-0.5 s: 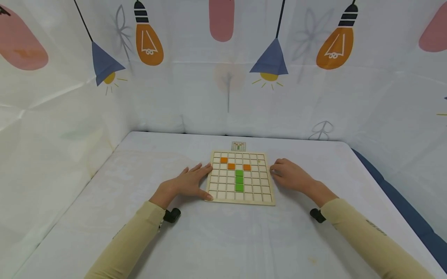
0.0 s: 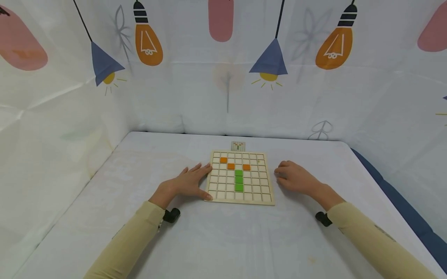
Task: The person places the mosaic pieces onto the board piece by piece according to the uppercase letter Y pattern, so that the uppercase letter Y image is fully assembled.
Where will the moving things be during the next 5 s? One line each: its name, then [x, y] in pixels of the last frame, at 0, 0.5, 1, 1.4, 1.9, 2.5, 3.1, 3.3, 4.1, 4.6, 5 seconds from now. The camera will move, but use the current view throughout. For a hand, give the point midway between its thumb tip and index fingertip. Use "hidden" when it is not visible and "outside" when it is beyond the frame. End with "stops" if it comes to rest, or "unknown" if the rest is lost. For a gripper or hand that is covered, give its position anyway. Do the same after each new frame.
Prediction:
orange square mosaic tile: hidden [283, 180] [283, 180] [283, 179] [283, 178] [279, 175] [272, 170] [269, 169] [263, 163] [259, 162] [257, 161]
right hand: [278, 177] [281, 183] [283, 183] [284, 183] [283, 183] [279, 179] [270, 174] [268, 172] [262, 167] [257, 165] [255, 165]

